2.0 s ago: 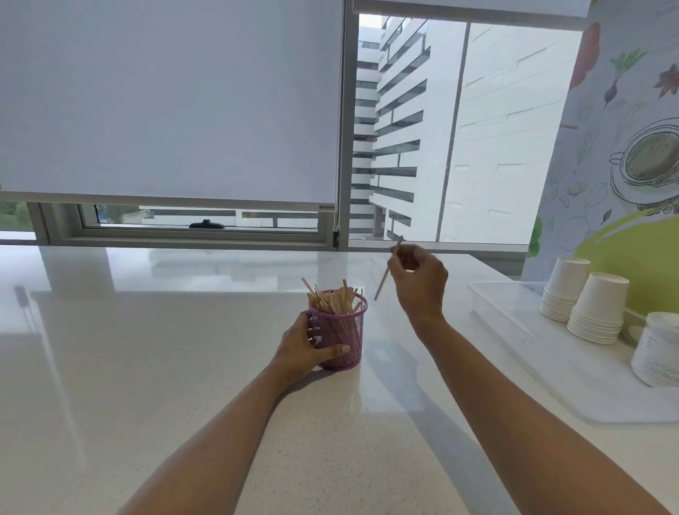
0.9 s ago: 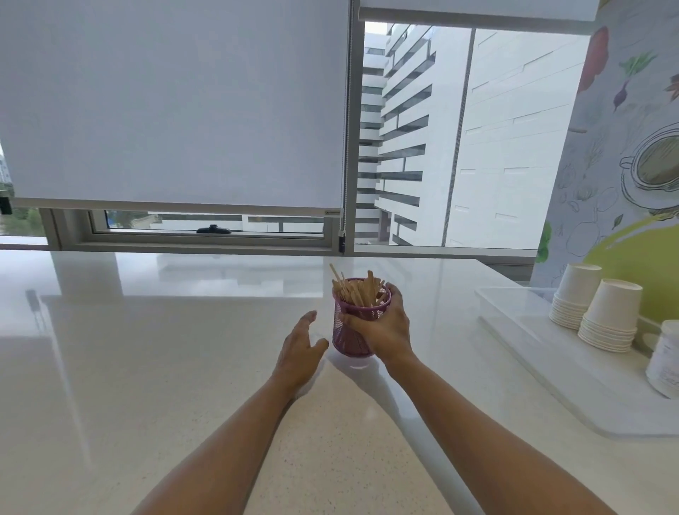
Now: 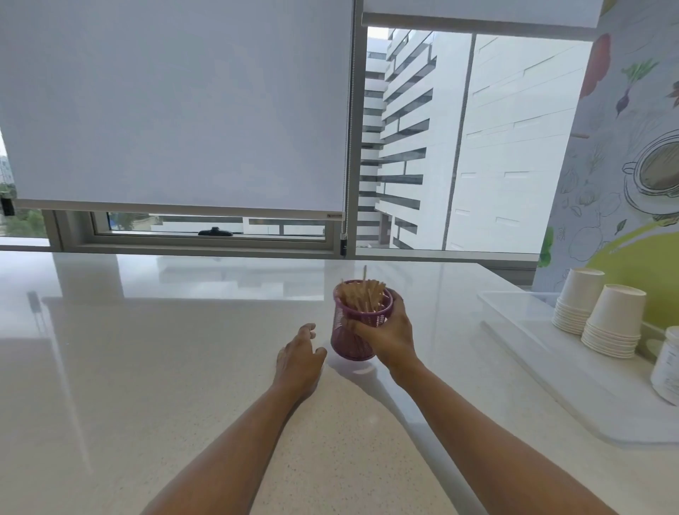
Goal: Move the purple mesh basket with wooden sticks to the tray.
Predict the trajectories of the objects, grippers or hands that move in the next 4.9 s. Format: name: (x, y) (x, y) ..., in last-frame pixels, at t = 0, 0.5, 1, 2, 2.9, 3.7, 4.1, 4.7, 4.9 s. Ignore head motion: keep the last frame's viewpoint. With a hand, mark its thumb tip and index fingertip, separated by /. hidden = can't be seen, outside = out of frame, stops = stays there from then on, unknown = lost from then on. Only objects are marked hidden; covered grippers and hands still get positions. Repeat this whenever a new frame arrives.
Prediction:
purple mesh basket with wooden sticks: (359, 324) (362, 319) (359, 325) (368, 318) (361, 336) (365, 333) (370, 332) (383, 316) (364, 317)
right hand: (341, 318)/(380, 286) (347, 315)/(382, 285) (341, 321)/(377, 291) (349, 317)/(392, 289) (348, 345)/(365, 311) (345, 332)/(379, 303) (349, 326)/(388, 305) (358, 313)/(402, 293) (344, 317)/(380, 293)

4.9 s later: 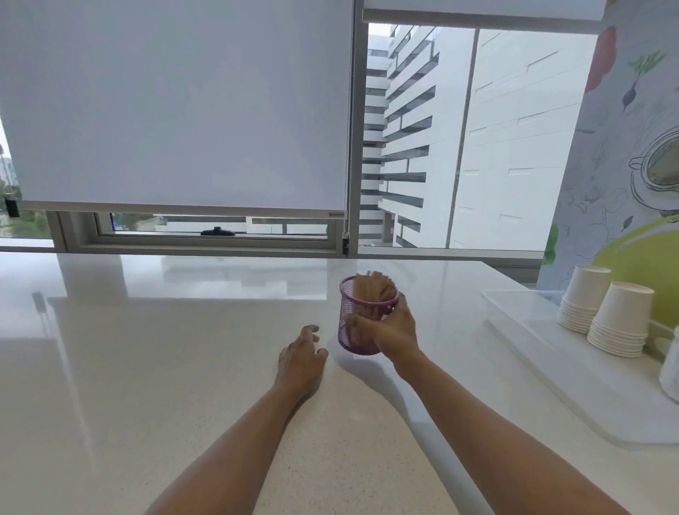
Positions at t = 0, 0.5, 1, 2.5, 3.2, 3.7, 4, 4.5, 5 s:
purple mesh basket with wooden sticks: (366, 316) (362, 318) (347, 319) (347, 325) (347, 323) (345, 319) (334, 321) (342, 330) (343, 330)
left hand: (321, 347)/(316, 325) (325, 347)/(317, 325) (361, 354)/(337, 306) (352, 355)/(341, 300) (350, 353)/(343, 301) (350, 353)/(330, 303) (358, 340)/(314, 305) (358, 333)/(322, 315) (359, 335)/(326, 306)
right hand: (346, 316)/(383, 293) (344, 317)/(378, 291) (320, 332)/(359, 295) (345, 315)/(357, 307) (333, 308)/(339, 312) (360, 271)/(354, 273) (386, 325)/(381, 321) (352, 343)/(355, 327) (347, 330)/(359, 298)

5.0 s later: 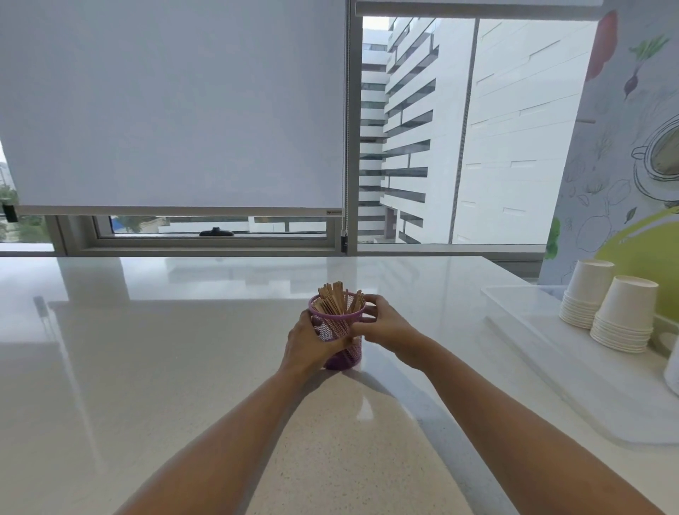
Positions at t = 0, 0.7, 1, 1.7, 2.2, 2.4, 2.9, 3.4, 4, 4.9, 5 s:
purple mesh basket with wooden sticks: (338, 331) (340, 335) (340, 335) (341, 333) (341, 318) (339, 318) (340, 318) (327, 322) (336, 334) stops
left hand: (355, 336)/(322, 307) (354, 342)/(329, 314) (354, 343)/(332, 315) (360, 342)/(333, 303) (345, 347)/(341, 289) (343, 349)/(343, 290) (343, 350)/(344, 290) (346, 323)/(302, 292) (352, 342)/(310, 310) (364, 342)/(318, 314) (363, 342)/(318, 315)
right hand: (343, 331)/(355, 298) (348, 302)/(349, 300) (345, 301)/(352, 282) (327, 267)/(322, 271) (345, 287)/(339, 287) (340, 301)/(325, 303) (356, 302)/(348, 307) (332, 325)/(343, 316) (348, 339)/(334, 325) (323, 307)/(335, 309) (321, 305)/(332, 306)

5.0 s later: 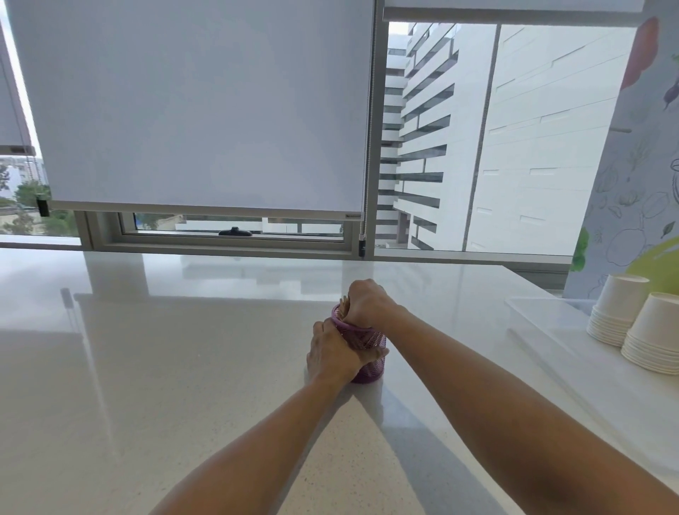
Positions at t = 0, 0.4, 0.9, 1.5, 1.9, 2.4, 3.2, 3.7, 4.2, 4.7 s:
left hand: (385, 349)/(339, 319) (386, 349)/(339, 317) (386, 347)/(336, 317) (388, 348)/(339, 314) (390, 348)/(336, 317) (386, 341)/(334, 313) (373, 343)/(341, 321) (376, 345)/(346, 318) stops
right hand: (343, 310)/(356, 311) (336, 307)/(358, 300) (364, 323)/(382, 314) (371, 305)/(377, 294) (360, 320)/(360, 314) (387, 319)/(390, 319) (372, 361)/(375, 325) (372, 350)/(388, 296) (377, 355)/(380, 293) (351, 313)/(364, 288)

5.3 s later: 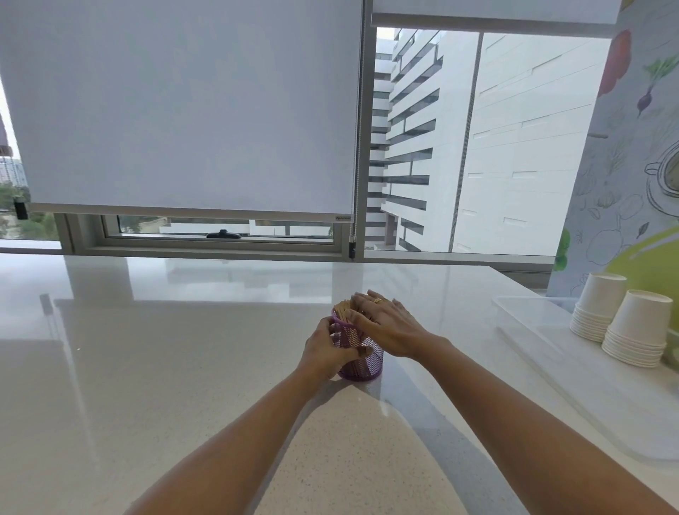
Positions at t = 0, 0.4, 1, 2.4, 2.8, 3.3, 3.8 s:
purple mesh basket with wooden sticks: (359, 343) (358, 343) (359, 341) (553, 308) (620, 336) (618, 358) (618, 359)
left hand: (371, 348)/(342, 317) (372, 349)/(340, 315) (370, 347)/(339, 318) (571, 309)/(532, 282) (635, 339)/(599, 313) (631, 359)/(593, 331) (626, 362)/(587, 331)
right hand: (347, 310)/(351, 292) (337, 312)/(337, 296) (372, 353)/(372, 331) (548, 315)/(567, 292) (613, 343)/(638, 321) (613, 371)/(637, 345) (611, 374)/(634, 345)

